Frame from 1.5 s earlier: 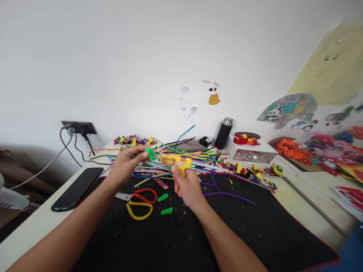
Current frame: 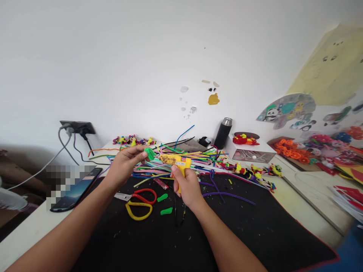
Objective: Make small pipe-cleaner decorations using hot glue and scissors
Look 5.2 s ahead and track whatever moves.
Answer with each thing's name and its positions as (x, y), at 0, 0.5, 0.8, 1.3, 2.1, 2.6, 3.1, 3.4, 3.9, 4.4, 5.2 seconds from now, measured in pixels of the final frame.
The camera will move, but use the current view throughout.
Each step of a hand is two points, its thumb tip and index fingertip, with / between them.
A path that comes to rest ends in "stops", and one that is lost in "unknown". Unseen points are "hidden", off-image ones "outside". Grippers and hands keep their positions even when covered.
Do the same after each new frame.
yellow hot glue gun: (177, 162) (178, 163) (181, 179) (189, 194) (186, 199) (190, 225) stops
green pipe-cleaner decoration body: (150, 153) (140, 144) (135, 143) (135, 145) (136, 147) (148, 157) (151, 161) (156, 164) (161, 167) (164, 172) (164, 172)
small folded green pipe-cleaner piece: (166, 211) (166, 211) (166, 211) (166, 211) (166, 211) (166, 211) (162, 213) (159, 195) (164, 173) stops
left hand: (150, 153)/(148, 152) (138, 143)/(138, 143) (132, 142)/(135, 140) (132, 144)/(137, 143) (133, 146)/(139, 145) (147, 156)/(150, 157) (151, 163)/(153, 161) (155, 165)/(156, 163) (161, 169)/(163, 167) (165, 174)/(165, 171) (165, 173)/(166, 171)
right hand: (172, 164)/(171, 180) (177, 162)/(171, 173) (185, 172)/(178, 184) (195, 185)/(186, 197) (189, 197)/(199, 219) (176, 212)/(179, 214) (165, 215)/(165, 212) (160, 198)/(162, 198) (166, 177)/(169, 179) (170, 176)/(172, 179) (168, 175)/(171, 179)

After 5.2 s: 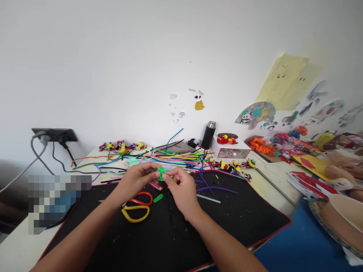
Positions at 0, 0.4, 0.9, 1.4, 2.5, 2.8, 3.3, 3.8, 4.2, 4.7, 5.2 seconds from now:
green pipe-cleaner decoration body: (161, 173) (162, 172) (162, 171) (153, 165) (151, 168) (156, 171) (159, 174) (159, 176) (160, 175) (159, 172) (163, 172)
small folded green pipe-cleaner piece: (158, 198) (158, 198) (158, 198) (158, 198) (163, 179) (163, 171) (162, 173) (161, 174) (161, 174) hidden hidden
left hand: (163, 173)/(162, 172) (163, 172)/(161, 171) (165, 173)/(164, 169) (156, 164)/(154, 162) (151, 168)/(150, 165) (155, 170)/(156, 168) (158, 174)/(159, 170) (159, 175)/(160, 172) (162, 175)/(161, 173) (159, 171)/(158, 169) (162, 171)/(160, 170)
right hand: (165, 175)/(167, 179) (164, 174)/(167, 178) (165, 174)/(167, 178) (168, 178)/(166, 181) (164, 179)/(166, 181) (166, 172)/(169, 173) (164, 173)/(167, 175) (163, 174)/(166, 177) (163, 173)/(166, 177) (170, 170)/(168, 173) unknown

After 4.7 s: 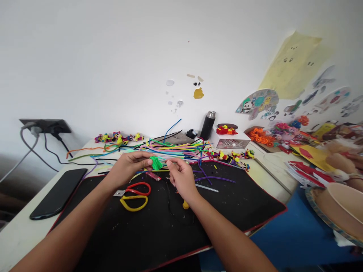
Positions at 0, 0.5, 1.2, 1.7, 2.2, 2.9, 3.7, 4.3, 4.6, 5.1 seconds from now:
green pipe-cleaner decoration body: (156, 163) (160, 163) (154, 175) (154, 175) (154, 175) (147, 166) (151, 166) (154, 166) (155, 170) (151, 160)
left hand: (155, 162)/(154, 160) (159, 162)/(157, 161) (156, 166)/(153, 172) (158, 161)/(151, 169) (159, 163)/(151, 168) (156, 161)/(148, 167) (156, 163)/(148, 172) (153, 159)/(155, 157) (155, 171)/(156, 169) (152, 158)/(150, 161)

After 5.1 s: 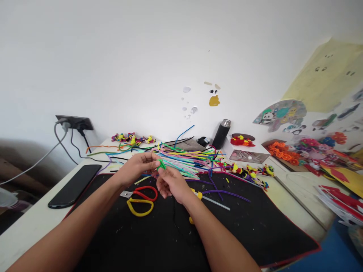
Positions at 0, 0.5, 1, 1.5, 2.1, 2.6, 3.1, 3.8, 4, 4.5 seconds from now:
green pipe-cleaner decoration body: (162, 165) (162, 164) (155, 160) (162, 170) (163, 169) (162, 163) (164, 165) (168, 166) stops
left hand: (163, 163)/(160, 165) (164, 164)/(158, 171) (157, 155)/(157, 165) (164, 164)/(161, 174) (166, 169)/(163, 177) (166, 169)/(162, 168) (166, 171)/(160, 174) (170, 170)/(166, 166) (172, 168)/(168, 163) (171, 167)/(166, 164)
right hand: (159, 167)/(152, 175) (158, 168)/(152, 176) (160, 168)/(162, 163) (157, 176)/(161, 162) (159, 177)/(161, 161) (166, 166)/(166, 162) (167, 167)/(167, 166) (174, 162)/(172, 165) stops

